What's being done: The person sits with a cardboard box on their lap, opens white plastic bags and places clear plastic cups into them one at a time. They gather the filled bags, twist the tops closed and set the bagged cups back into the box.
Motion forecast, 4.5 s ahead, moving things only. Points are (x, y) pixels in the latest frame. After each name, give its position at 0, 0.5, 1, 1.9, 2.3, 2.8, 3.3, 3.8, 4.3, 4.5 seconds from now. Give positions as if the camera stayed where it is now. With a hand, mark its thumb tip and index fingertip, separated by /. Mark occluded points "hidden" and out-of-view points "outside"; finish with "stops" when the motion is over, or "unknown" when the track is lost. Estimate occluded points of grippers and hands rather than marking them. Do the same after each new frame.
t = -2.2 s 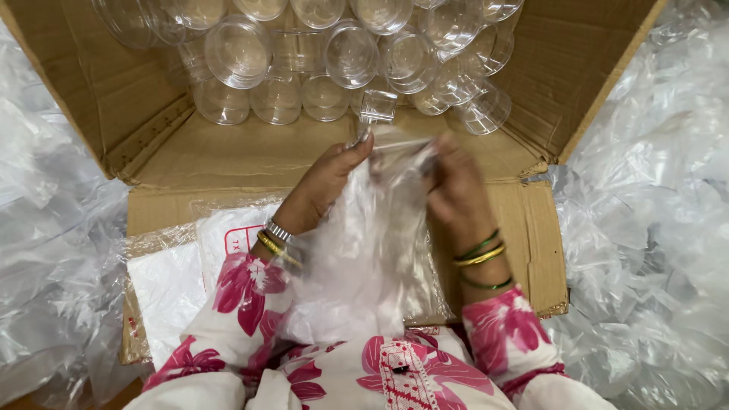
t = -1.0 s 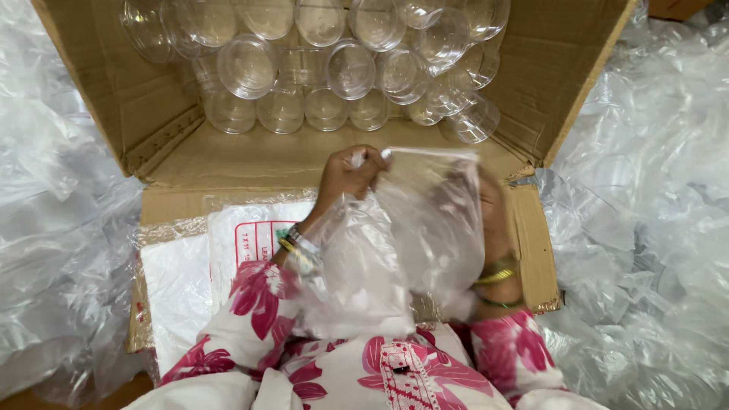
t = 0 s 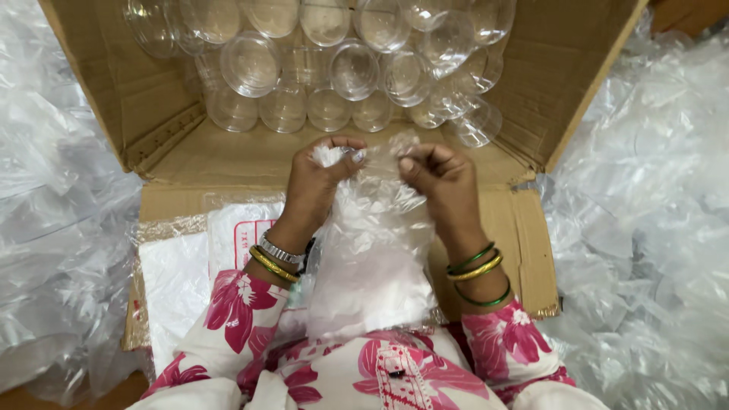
bundle of white plastic bags: (367, 260) (363, 251) (359, 247) (364, 239) (346, 224) (347, 266) (356, 250) (361, 259) (361, 280) (363, 278)
thin translucent plastic bag: (387, 199) (384, 196) (387, 178) (335, 149) (325, 157) (380, 198) (657, 185) hidden hidden hidden
thin translucent plastic bag: hidden hidden hidden hidden hidden hidden hidden (380, 209) (310, 163) (324, 157)
clear plastic cup: (354, 71) (354, 71) (354, 71) (349, 73) (336, 114) (391, 172) (673, 187) hidden hidden hidden
left hand: (363, 156)/(361, 142) (366, 152)/(359, 138) (352, 125)/(371, 137) (349, 120)/(353, 125) (341, 117)/(346, 122) (353, 140)/(366, 147) (367, 170)/(363, 121) (367, 174)/(358, 127) (378, 184)/(381, 178) (383, 179)/(388, 175)
right hand: (406, 161)/(408, 156) (420, 139)/(423, 126) (433, 116)/(421, 118) (359, 98)/(351, 79) (356, 120)/(346, 96) (396, 151)/(390, 148) (715, 197)/(710, 198) (394, 164)/(398, 158) (418, 167)/(408, 180) (444, 150)/(429, 155)

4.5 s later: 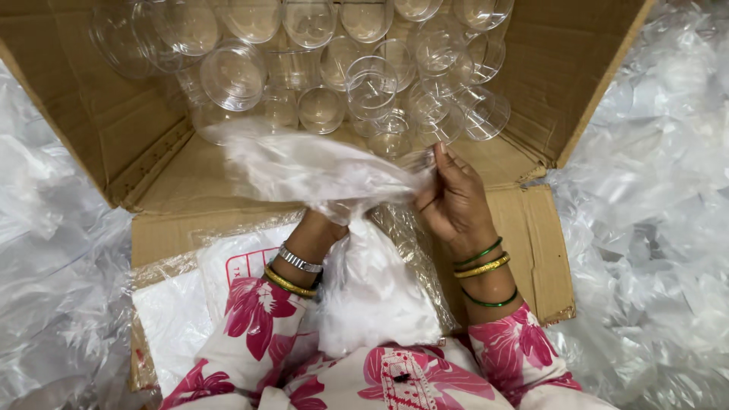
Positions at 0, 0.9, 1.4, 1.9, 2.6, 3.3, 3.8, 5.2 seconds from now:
bundle of white plastic bags: (370, 290) (379, 213) (376, 289) (378, 254) (383, 285) (385, 289) (373, 248) (364, 291)
thin translucent plastic bag: (319, 169) (342, 88) (440, 197) (676, 154) (554, 150) stops
thin translucent plastic bag: hidden hidden hidden hidden (392, 222) (388, 220) (377, 135) (441, 234)
clear plastic cup: (371, 85) (354, 108) (437, 182) (683, 158) hidden hidden hidden hidden
clear plastic cup: (390, 133) (390, 133) (390, 133) (390, 133) (390, 133) (390, 133) (390, 128) (441, 211)
left hand: (383, 186)/(388, 180) (319, 110)/(323, 115) (391, 159)/(396, 149) (365, 173)/(362, 119) (376, 195)/(374, 178) (374, 161)/(377, 183) (352, 149)/(354, 156) (374, 163)/(377, 165)
right hand: (445, 149)/(430, 156) (383, 112)/(376, 100) (451, 170)/(439, 163) (675, 180)/(728, 146) (413, 185)/(412, 182) (418, 169)/(415, 194) (411, 112)/(412, 99) (486, 182)/(475, 172)

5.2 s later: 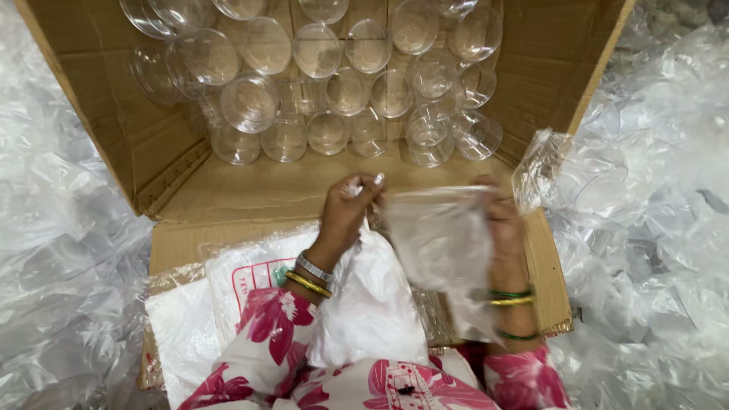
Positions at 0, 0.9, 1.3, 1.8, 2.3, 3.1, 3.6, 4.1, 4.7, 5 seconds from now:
bundle of white plastic bags: (367, 305) (364, 281) (360, 277) (358, 230) (375, 231) (360, 264) (360, 287) (360, 276) (364, 287) (369, 291)
thin translucent plastic bag: hidden (363, 219) (358, 214) (348, 169) (333, 129) (398, 140) (481, 224) (595, 183) (599, 244) hidden
clear plastic cup: (368, 47) (368, 47) (368, 47) (368, 47) (332, 58) (368, 172) (504, 216) (594, 183) hidden hidden
left hand: (377, 182)/(380, 184) (352, 186)/(351, 150) (345, 188)/(336, 168) (305, 112)/(317, 134) (323, 137)/(326, 135) (344, 149)/(353, 141) (366, 182)/(361, 149) (356, 182)/(351, 160) (333, 201)/(330, 177) (351, 208)/(349, 187)
right hand: (484, 200)/(474, 191) (372, 177)/(370, 171) (356, 173)/(357, 165) (369, 117)/(364, 125) (321, 99)/(310, 80) (381, 157)/(375, 155) (542, 190)/(530, 191) (525, 165)/(558, 144) (512, 216)/(563, 195) (553, 191)/(610, 166)

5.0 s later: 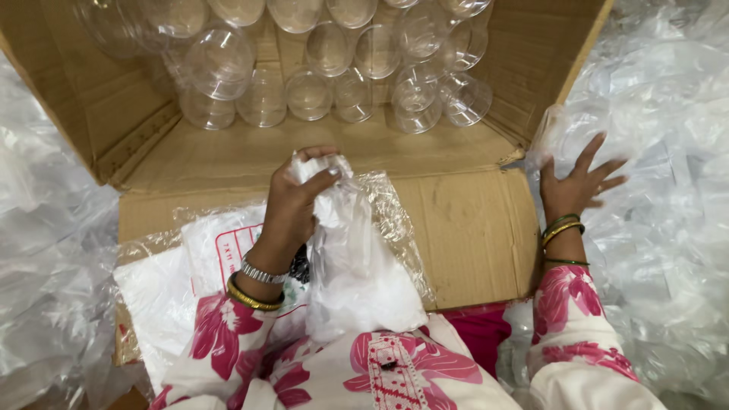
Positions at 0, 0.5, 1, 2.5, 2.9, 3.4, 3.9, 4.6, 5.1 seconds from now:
bundle of white plastic bags: (355, 260) (356, 262) (351, 252) (321, 199) (329, 228) (359, 227) (372, 235) (349, 244) (324, 200)
thin translucent plastic bag: hidden hidden (334, 193) (287, 123) (320, 163) (522, 167) hidden hidden hidden
thin translucent plastic bag: hidden hidden hidden hidden hidden hidden hidden (337, 193) (317, 134)
clear plastic cup: (220, 64) (220, 64) (220, 64) (278, 115) (316, 136) (544, 155) hidden hidden hidden
left hand: (336, 174)/(333, 152) (331, 174)/(325, 155) (318, 164)/(305, 147) (241, 100)/(258, 110) (281, 110)/(295, 97) (304, 145)/(290, 106) (332, 153)/(333, 131) (315, 147)/(313, 141) (275, 105)/(288, 106)
right hand: (540, 158)/(597, 132) (534, 155)/(549, 140) (323, 152)/(344, 144) (305, 96)/(297, 89) (344, 125)/(313, 120) (607, 137)/(591, 156) (514, 127)/(508, 120) (353, 145)/(351, 139) (355, 44)/(353, 52)

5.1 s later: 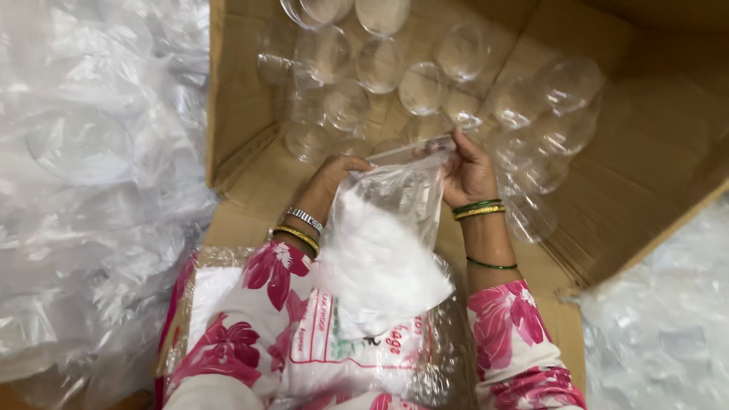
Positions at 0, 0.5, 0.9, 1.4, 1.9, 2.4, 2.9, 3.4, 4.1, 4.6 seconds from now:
bundle of white plastic bags: (378, 262) (383, 252) (373, 241) (391, 307) (405, 299) (408, 322) (409, 333) (390, 287) (383, 288) (394, 295)
thin translucent plastic bag: (393, 199) (376, 180) (366, 192) (476, 286) hidden hidden hidden hidden hidden hidden
thin translucent plastic bag: hidden hidden hidden hidden hidden (425, 265) (423, 269) (406, 217) (395, 208) (390, 215)
clear plastic cup: (345, 106) (345, 106) (369, 173) (483, 259) hidden hidden hidden hidden hidden hidden
clear plastic cup: hidden hidden hidden hidden hidden (396, 158) (396, 158) (396, 158) (398, 152) (415, 209)
left hand: (369, 162)/(379, 167) (345, 167)/(349, 177) (346, 153)/(344, 173) (420, 194)/(420, 184) (413, 221)/(436, 166) (420, 233)/(426, 191) (420, 219)/(419, 226) (385, 178)/(379, 192) (373, 196)/(377, 206) (390, 202)/(389, 207)
right hand: (458, 138)/(454, 145) (361, 138)/(369, 116) (391, 173)/(385, 158) (475, 248)/(468, 236) unknown

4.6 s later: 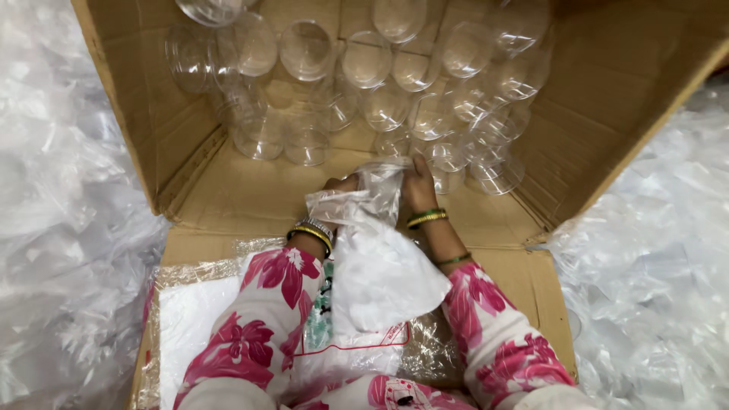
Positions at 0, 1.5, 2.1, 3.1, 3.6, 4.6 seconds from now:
bundle of white plastic bags: (382, 273) (414, 309) (383, 304) (335, 263) (333, 273) (381, 291)
thin translucent plastic bag: hidden (415, 253) (382, 245) (343, 186) (371, 195) hidden
clear plastic cup: (305, 141) (305, 141) (305, 141) (320, 148) (349, 182) hidden
left hand: (359, 184)/(361, 188) (390, 192)/(414, 171) (367, 204)/(360, 196) (298, 160)/(287, 164) (303, 149)/(311, 149) (340, 180)/(360, 156)
right hand: (404, 160)/(407, 140) (443, 225)/(447, 217) (402, 198)/(399, 197) (333, 158)/(330, 152) (345, 172)/(334, 166) (704, 223)/(699, 213)

